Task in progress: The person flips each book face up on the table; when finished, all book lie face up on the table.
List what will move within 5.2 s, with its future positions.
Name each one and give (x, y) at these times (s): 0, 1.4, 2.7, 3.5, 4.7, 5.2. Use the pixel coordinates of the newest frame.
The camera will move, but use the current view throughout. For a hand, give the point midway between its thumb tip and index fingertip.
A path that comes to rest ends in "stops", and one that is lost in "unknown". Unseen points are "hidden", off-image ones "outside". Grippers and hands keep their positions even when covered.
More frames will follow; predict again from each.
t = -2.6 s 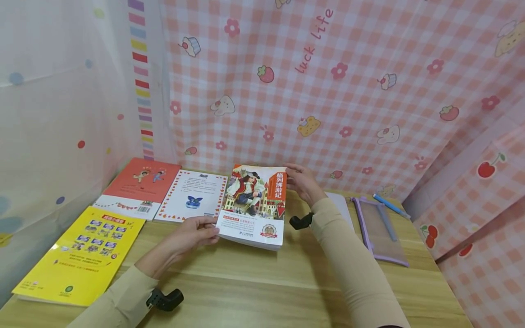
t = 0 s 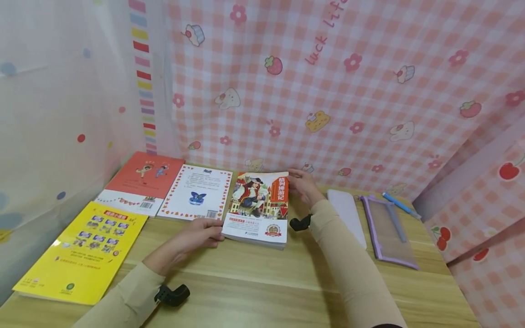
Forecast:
left hand: (223, 225) (222, 227) (173, 213) (172, 212) (169, 208) (171, 206)
right hand: (285, 172) (279, 181) (280, 180) (280, 180) (273, 177) (237, 173)

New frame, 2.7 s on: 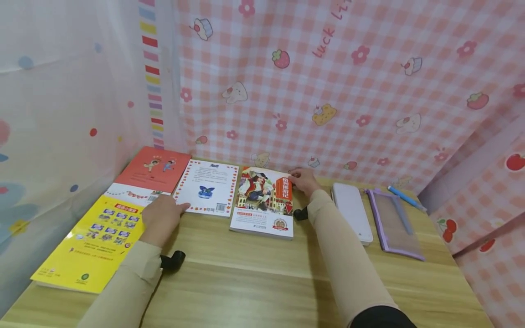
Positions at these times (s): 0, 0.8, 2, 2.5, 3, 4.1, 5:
left hand: (182, 207) (180, 206) (178, 202) (179, 200) (177, 200) stops
right hand: (286, 175) (286, 174) (279, 171) (243, 168) (238, 164) (236, 162) (237, 168)

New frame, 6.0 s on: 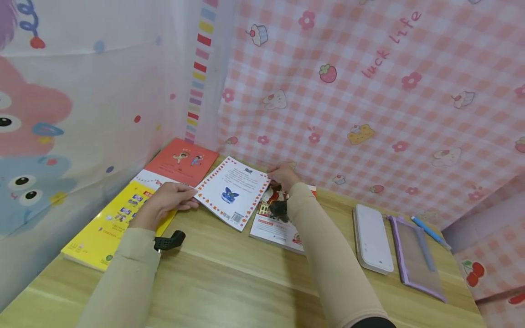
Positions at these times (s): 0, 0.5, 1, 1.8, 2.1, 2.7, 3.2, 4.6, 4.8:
white book with blue butterfly and red patterned border: (233, 191) (235, 185) (236, 181) (238, 178) (238, 177) (237, 175) (235, 174) stops
left hand: (199, 191) (201, 188) (201, 184) (203, 180) (204, 179) (202, 175) (200, 174) (200, 168) (200, 167)
right hand: (266, 173) (269, 165) (271, 162) (273, 160) (274, 159) (272, 160) (272, 160) (269, 164) (269, 164)

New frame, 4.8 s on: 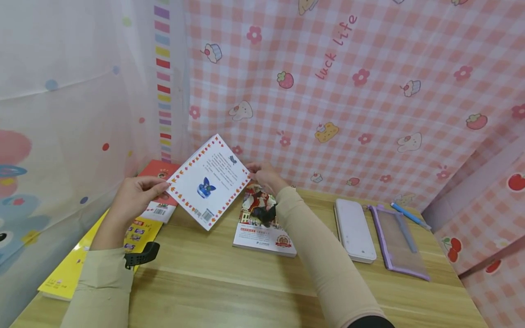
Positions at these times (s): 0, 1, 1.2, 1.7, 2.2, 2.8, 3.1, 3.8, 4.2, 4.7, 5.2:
white book with blue butterfly and red patterned border: (209, 181) (207, 180) (206, 181) (205, 182) (205, 184) (210, 189) (211, 190) (206, 191) (206, 189) (207, 185) (209, 182)
left hand: (172, 183) (172, 179) (172, 180) (171, 180) (172, 179) (179, 181) (180, 180) (171, 178) (172, 183) (179, 199) (187, 211)
right hand: (245, 172) (245, 178) (244, 180) (242, 178) (240, 182) (241, 189) (240, 187) (238, 192) (239, 190) (240, 187) (242, 185)

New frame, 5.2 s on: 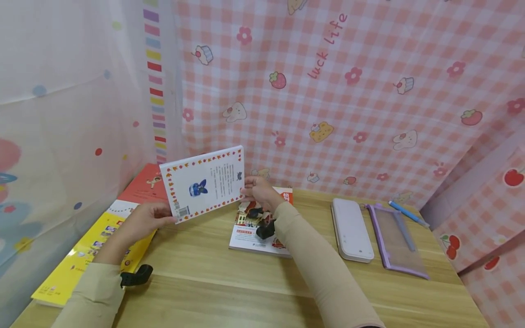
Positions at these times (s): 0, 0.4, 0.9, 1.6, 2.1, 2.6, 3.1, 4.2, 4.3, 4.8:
left hand: (182, 213) (185, 214) (182, 211) (179, 211) (180, 209) (176, 206) (175, 205) (172, 207) stops
right hand: (238, 187) (237, 186) (236, 183) (237, 177) (237, 169) (237, 167) (238, 162) (243, 163) stops

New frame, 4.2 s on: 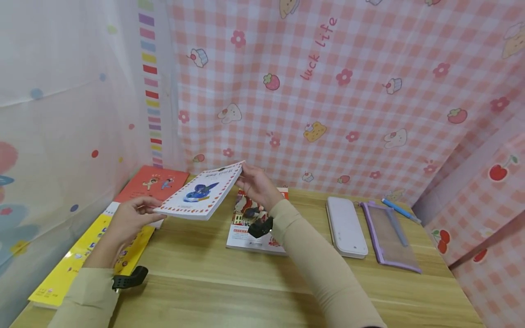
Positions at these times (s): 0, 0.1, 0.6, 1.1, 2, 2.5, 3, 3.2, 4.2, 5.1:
white book with blue butterfly and red patterned border: (202, 190) (201, 192) (202, 192) (202, 193) (203, 193) (202, 198) (203, 200) (203, 201) (201, 207) (202, 213)
left hand: (168, 208) (167, 209) (166, 207) (164, 203) (165, 204) (164, 206) (165, 208) (165, 210) (167, 215) (171, 223)
right hand: (238, 164) (238, 164) (242, 164) (241, 164) (243, 165) (242, 167) (242, 169) (240, 169) (237, 176) (235, 184)

